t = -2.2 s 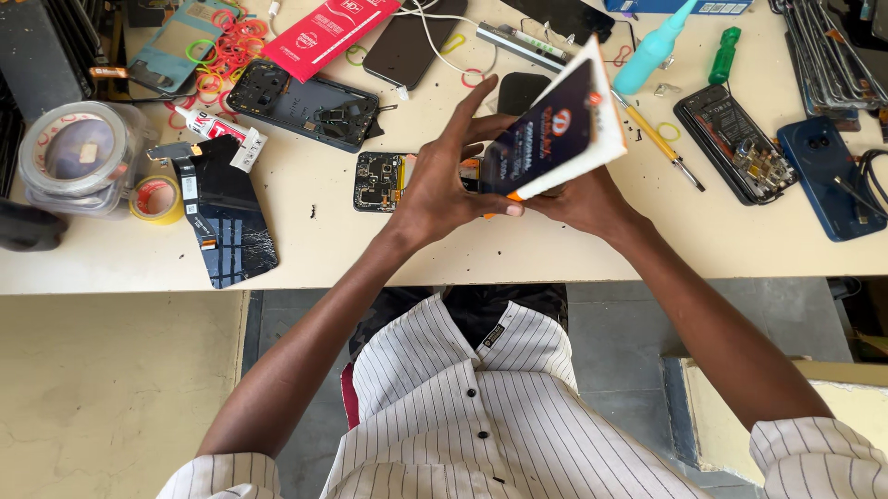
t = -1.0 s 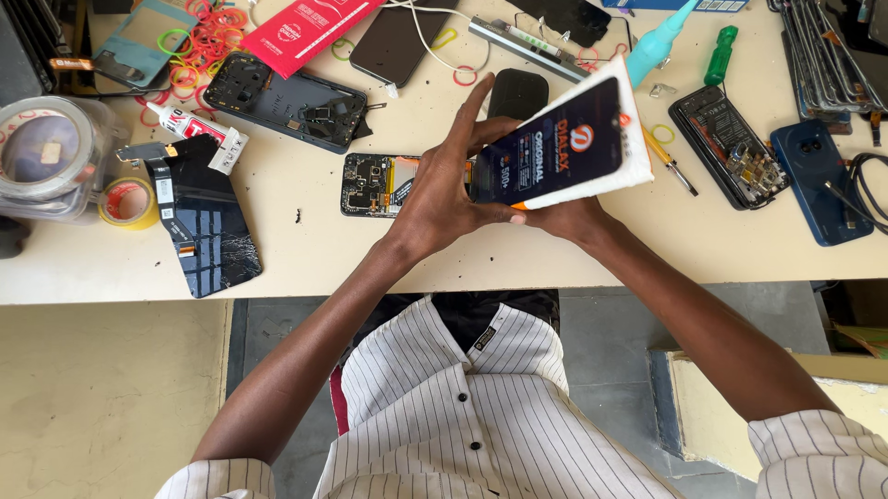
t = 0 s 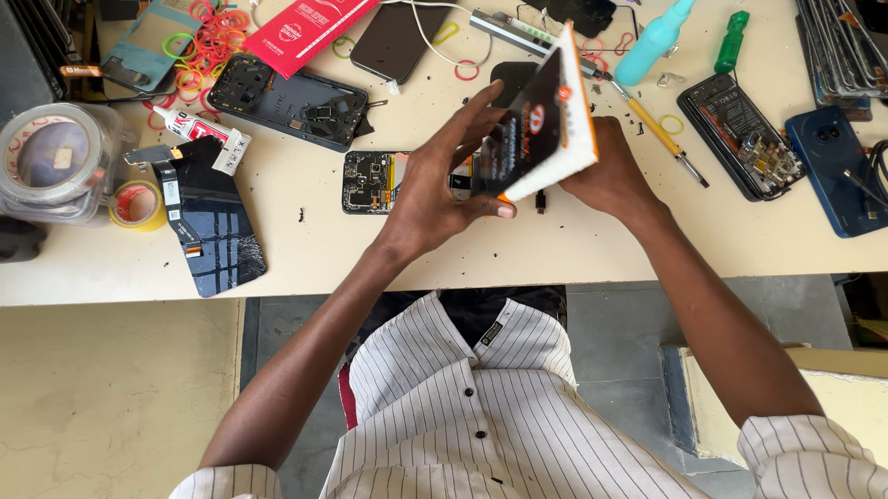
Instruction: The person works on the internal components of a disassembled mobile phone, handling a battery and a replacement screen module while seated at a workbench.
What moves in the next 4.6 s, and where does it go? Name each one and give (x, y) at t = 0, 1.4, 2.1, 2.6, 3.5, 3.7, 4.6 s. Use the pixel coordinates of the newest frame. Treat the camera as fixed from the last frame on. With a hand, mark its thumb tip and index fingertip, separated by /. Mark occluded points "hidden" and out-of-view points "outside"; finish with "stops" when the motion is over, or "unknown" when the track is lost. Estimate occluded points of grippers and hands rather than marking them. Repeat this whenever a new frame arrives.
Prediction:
replacement phone screen with green backing: (523, 128) (407, 137) (405, 141) (405, 144) (394, 146) stops
orange and white Dialax packet: (544, 133) (415, 129) (413, 133) (411, 136) (399, 142) stops
left hand: (518, 225)/(494, 86) (452, 209)/(427, 127) (451, 212)/(430, 137) (453, 218)/(426, 131) (446, 214)/(422, 140) (443, 209)/(422, 138) (445, 210)/(428, 150)
right hand: (547, 168)/(550, 144) (489, 182)/(492, 168) (489, 179)/(491, 162) (492, 178)/(489, 160) (481, 188)/(483, 168) (477, 185)/(478, 164) (496, 163)/(483, 172)

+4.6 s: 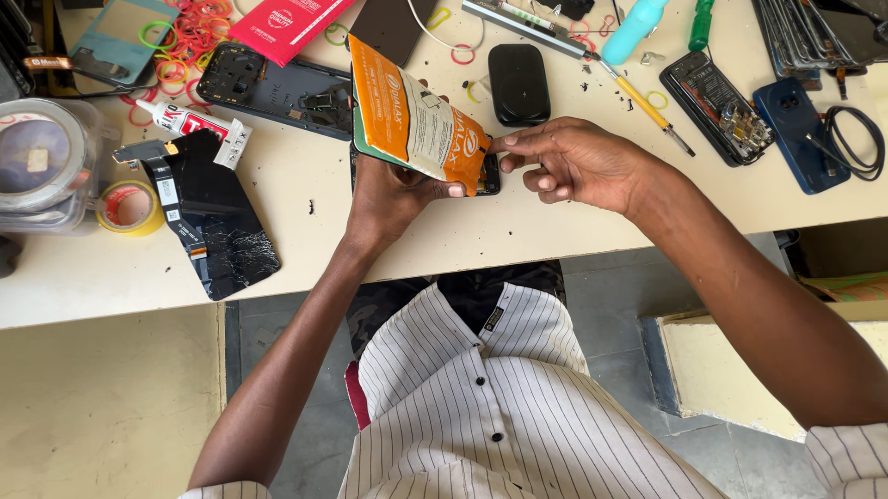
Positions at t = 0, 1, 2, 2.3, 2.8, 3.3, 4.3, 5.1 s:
replacement phone screen with green backing: (412, 129) (411, 128) (564, 139) (559, 154) (544, 166) stops
orange and white Dialax packet: (418, 121) (419, 119) (581, 140) (569, 164) (552, 170) stops
disassembled phone chassis: (427, 169) (427, 169) (427, 169) (427, 169) (427, 169) (427, 169) (408, 174) (409, 176)
left hand: (464, 193)/(443, 133) (463, 187)/(432, 120) (512, 193)/(543, 86) (528, 187)/(551, 109) (516, 206)/(519, 126) (384, 125)/(396, 111) (351, 143)/(359, 129) (349, 138)/(346, 120)
right hand: (513, 144)/(498, 155) (530, 130)/(512, 133) (623, 177)/(612, 140) (610, 111)/(606, 71) (502, 99)/(496, 84) (444, 151)/(435, 139) (393, 175)/(384, 177) (401, 176)/(392, 174)

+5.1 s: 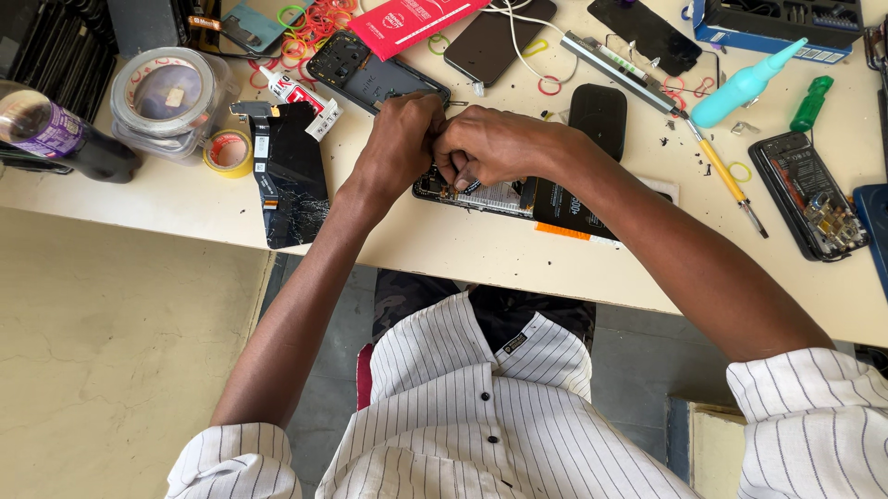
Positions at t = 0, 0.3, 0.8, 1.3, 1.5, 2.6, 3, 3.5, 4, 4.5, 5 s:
replacement phone screen with green backing: (597, 212) (597, 212) (597, 212) (597, 212) (597, 212) (597, 212) (597, 212) (591, 206) (590, 204) (606, 195) (636, 149)
disassembled phone chassis: (475, 187) (474, 186) (476, 188) (486, 179) (486, 179) (486, 179) (486, 179) (486, 179) (484, 178) (513, 173) (513, 173)
left hand: (429, 142)/(431, 126) (428, 142)/(432, 127) (439, 143)/(439, 128) (534, 150)/(554, 117) (638, 137)/(655, 116) (687, 174)/(704, 164) (614, 166)/(616, 149) (523, 201)/(537, 135) (526, 230)/(557, 138) (539, 202)/(579, 133) (579, 94)/(594, 89)
right hand: (466, 186)/(459, 182) (467, 187)/(461, 183) (471, 167)/(462, 160) (542, 185)/(543, 168) (476, 235)/(462, 215) (305, 407)/(279, 418) (487, 227)/(493, 220) (589, 250)/(593, 175) (602, 256)/(601, 177) (618, 240)/(616, 177) (691, 137)/(622, 139)

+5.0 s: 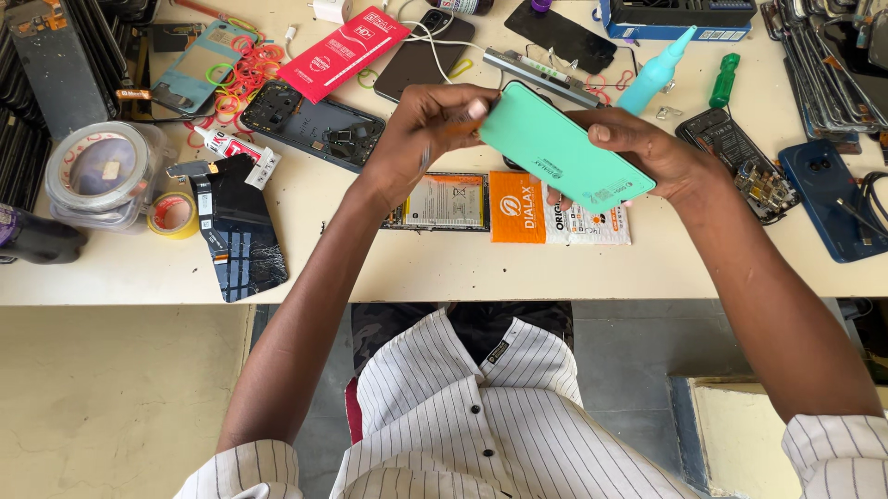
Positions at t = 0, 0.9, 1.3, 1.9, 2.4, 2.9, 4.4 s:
replacement phone screen with green backing: (566, 147) (530, 130) (544, 182) (545, 197) (556, 199) (514, 111) (443, 78)
orange and white Dialax packet: (559, 209) (559, 209) (559, 209) (551, 210) (560, 209) (523, 125) (444, 87)
left hand: (486, 110)/(502, 103) (453, 108)/(462, 113) (486, 144)/(503, 141) (513, 176)/(511, 162) (520, 170)/(517, 149) (439, 117)/(436, 117) (440, 137)/(451, 134)
right hand: (597, 133)/(544, 142) (621, 87)/(556, 109) (594, 131)/(596, 99) (553, 251)/(543, 179) (569, 242)/(560, 185) (529, 158)/(520, 93) (482, 142)/(483, 131)

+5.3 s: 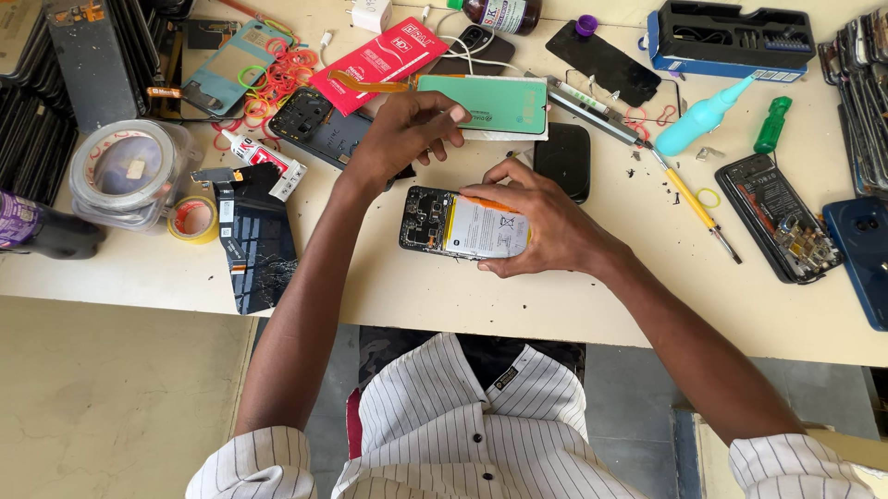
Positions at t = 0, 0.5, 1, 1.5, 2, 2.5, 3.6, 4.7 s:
disassembled phone chassis: (466, 226) (495, 156) (493, 184) (487, 191) (480, 185) (481, 187) (475, 187) (472, 179)
white phone battery with yellow edges: (486, 229) (501, 169) (495, 200) (488, 205) (553, 162) (587, 101) stops
left hand: (460, 112)/(461, 125) (439, 98)/(521, 107) (425, 115)/(513, 150) (423, 116)/(508, 155) (411, 114)/(514, 130) (414, 113)/(522, 130) (411, 115)/(509, 129) (407, 104)/(506, 119)
right hand: (487, 271)/(464, 190) (490, 187)/(519, 123) (512, 178)/(516, 174) (518, 177)/(518, 177) (591, 127)/(586, 130) (592, 125)/(610, 81) (576, 138)/(602, 102) (597, 185)/(550, 114)

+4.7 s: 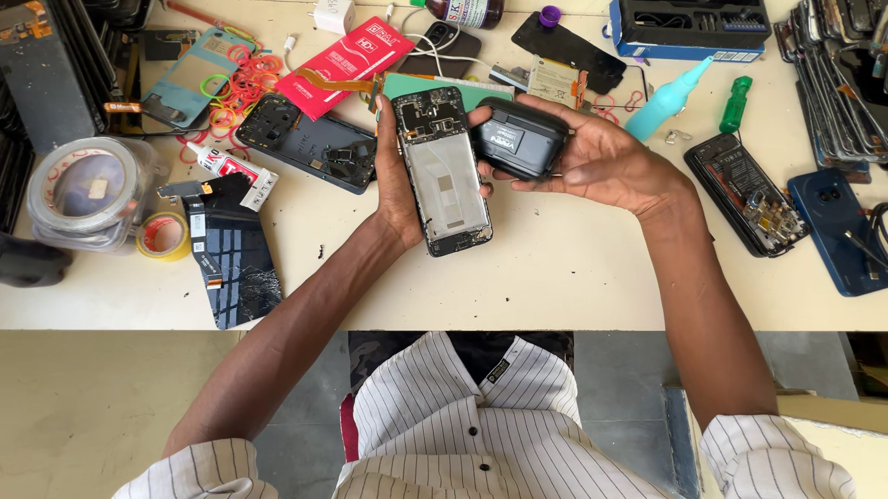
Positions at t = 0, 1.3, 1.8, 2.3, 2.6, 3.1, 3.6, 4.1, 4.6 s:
disassembled phone chassis: (443, 172) (460, 185) (476, 194) (497, 182) (501, 180) (492, 173) (502, 179) (501, 197) (394, 162)
black power bank with short cable: (519, 139) (564, 57) (531, 36) (526, 41) (520, 34) (529, 40) stops
left hand: (373, 99)/(475, 107) (391, 109)/(497, 116) (417, 110)/(523, 135) (475, 125)/(492, 136) (471, 127)/(494, 130) (401, 98)/(478, 112) (428, 102)/(497, 124) (485, 143)/(485, 139) (387, 92)/(406, 77)
right hand: (569, 169)/(518, 100) (553, 72)/(572, 33) (526, 69)/(541, 15) (528, 67)/(536, 15) (524, 55)/(529, 15) (464, 207)/(449, 198) (458, 228)/(451, 213) (498, 177)/(497, 171) (543, 176)/(541, 160)

